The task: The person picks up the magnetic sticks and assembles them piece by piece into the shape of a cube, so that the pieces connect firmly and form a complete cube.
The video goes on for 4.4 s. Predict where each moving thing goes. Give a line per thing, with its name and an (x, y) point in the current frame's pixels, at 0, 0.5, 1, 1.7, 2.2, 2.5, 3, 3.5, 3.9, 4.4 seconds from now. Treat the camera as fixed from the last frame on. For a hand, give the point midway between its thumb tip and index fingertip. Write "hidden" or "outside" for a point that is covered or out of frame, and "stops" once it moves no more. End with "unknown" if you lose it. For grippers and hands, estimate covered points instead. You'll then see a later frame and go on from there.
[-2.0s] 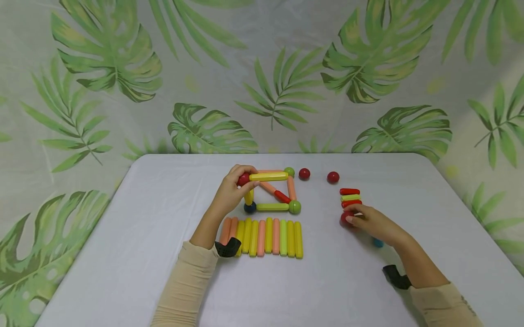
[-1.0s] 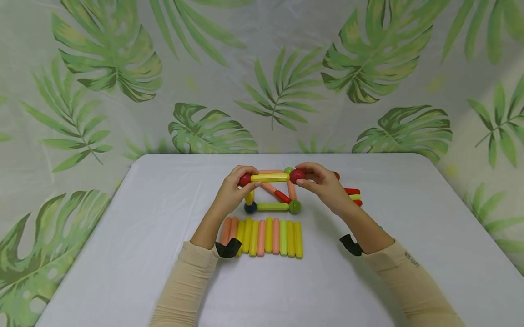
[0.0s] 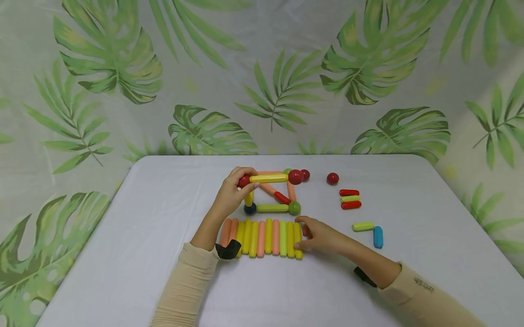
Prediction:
long yellow magnetic stick: (298, 241) (299, 228) (298, 197) (295, 194) (296, 196) (296, 195) (297, 191) stops
long pink magnetic stick: (225, 233) (225, 233) (225, 233) (225, 233) (225, 233) (225, 233) (225, 233) (221, 238) (217, 224) (216, 202)
short red magnetic stick: (351, 204) (351, 204) (351, 204) (351, 204) (351, 204) (351, 204) (351, 204) (351, 204) (351, 204) (345, 192)
left hand: (261, 179) (261, 179) (260, 179) (254, 177) (257, 178) (256, 177) (237, 190) (233, 228) (227, 211) (220, 193)
right hand: (297, 232) (297, 218) (300, 192) (297, 185) (301, 182) (302, 180) (328, 163) (348, 179) (350, 204) (343, 195)

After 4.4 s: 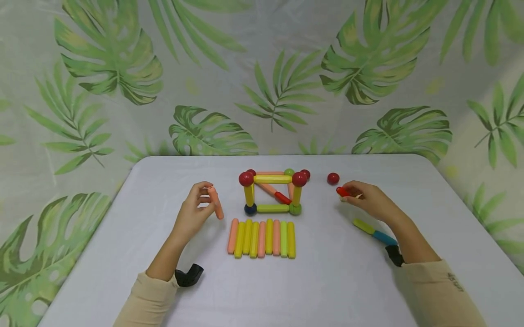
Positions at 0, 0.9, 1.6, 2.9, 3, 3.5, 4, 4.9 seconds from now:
long pink magnetic stick: (216, 203) (216, 199) (258, 201) (264, 205) (265, 205) (266, 200) (268, 200) (267, 192)
short red magnetic stick: (345, 193) (284, 203) (282, 203) (283, 204) (283, 204) (283, 204) (283, 203) (283, 199)
left hand: (220, 193) (219, 192) (256, 200) (273, 204) (274, 204) (272, 198) (257, 183) (257, 180)
right hand: (344, 195) (283, 207) (284, 205) (283, 205) (282, 205) (279, 205) (278, 203) (279, 199)

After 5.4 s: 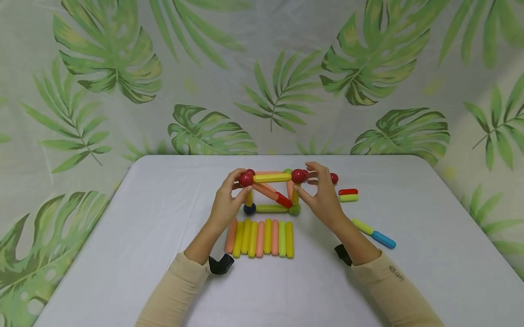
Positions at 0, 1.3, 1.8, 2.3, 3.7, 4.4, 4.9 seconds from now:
magnetic stick cube frame: (272, 193) (274, 186) (274, 185) (279, 184) stops
red magnetic ball: (298, 176) (287, 180) (284, 182) (262, 179) (257, 180) stops
long yellow magnetic stick: (296, 194) (286, 197) (282, 202) (264, 199) (257, 201) stops
long pink magnetic stick: (265, 191) (265, 185) (255, 173) hidden hidden hidden hidden
long yellow magnetic stick: (289, 240) (289, 240) (289, 240) (289, 240) (291, 195) (281, 183) (281, 182)
left hand: (253, 179) (269, 167) (294, 184) (271, 179) (265, 179) (272, 183) (272, 183)
right hand: (301, 178) (309, 170) (303, 187) (303, 201) (293, 199) (287, 184) (331, 169)

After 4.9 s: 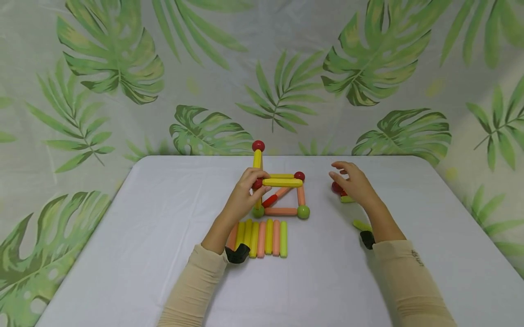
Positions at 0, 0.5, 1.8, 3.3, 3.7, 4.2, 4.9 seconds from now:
red magnetic ball: (337, 187) (334, 180) (309, 180) stops
long light green magnetic stick: (283, 239) (283, 239) (283, 239) (306, 198) stops
left hand: (273, 183) (273, 183) (272, 182) (273, 182) (273, 183) (266, 180) (243, 185)
right hand: (332, 170) (333, 177) (302, 215) (307, 194) (307, 193) (312, 183) (348, 195)

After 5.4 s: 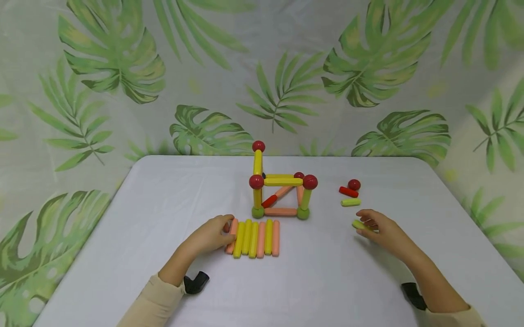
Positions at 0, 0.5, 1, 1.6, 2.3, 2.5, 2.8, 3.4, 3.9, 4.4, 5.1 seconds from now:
long pink magnetic stick: (232, 236) (225, 231) (221, 216) (221, 213) (225, 206) (227, 206) (234, 209) (271, 210) (275, 205) (276, 203) (278, 196)
short light green magnetic stick: (361, 225) (357, 221) (356, 214) (344, 213) (292, 212) (291, 209) (290, 208) (291, 207) stops
left hand: (239, 225) (235, 220) (228, 205) (228, 202) (229, 199) (230, 200) (236, 204) (264, 208) (271, 204) (271, 202) (269, 185)
right hand: (359, 221) (354, 220) (356, 209) (344, 209) (294, 214) (292, 212) (292, 210) (292, 209) (292, 209) (288, 207) (288, 203)

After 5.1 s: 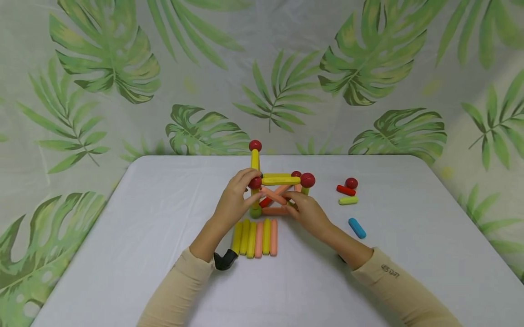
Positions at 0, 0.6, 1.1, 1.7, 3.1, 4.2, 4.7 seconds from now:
magnetic stick cube frame: (278, 187) (277, 187) (277, 187) (275, 179) (277, 173) (279, 177) (279, 177)
red magnetic ball: (255, 183) (253, 181) (254, 181) (252, 164) (251, 151) (261, 142) (261, 142)
long yellow magnetic stick: (255, 199) (255, 199) (255, 199) (254, 182) (251, 169) hidden hidden
long pink magnetic stick: hidden hidden hidden (268, 156) (274, 151) (288, 156) (287, 157)
long yellow magnetic stick: (281, 181) (281, 181) (280, 180) (276, 173) (263, 162) (259, 158) (258, 158)
red magnetic ball: (308, 180) (308, 180) (306, 180) (299, 183) (283, 179) (255, 176) (254, 176)
long light green magnetic stick: (305, 192) (303, 195) (302, 198) (296, 200) (279, 197) (257, 194) (257, 194)
long pink magnetic stick: (275, 196) (273, 194) (272, 194) (267, 183) (258, 168) hidden hidden
left hand: (267, 184) (261, 180) (260, 181) (257, 163) (291, 181) (262, 175) (261, 175)
right hand: (285, 202) (289, 199) (308, 179) (299, 184) (310, 188) (303, 208) (311, 212)

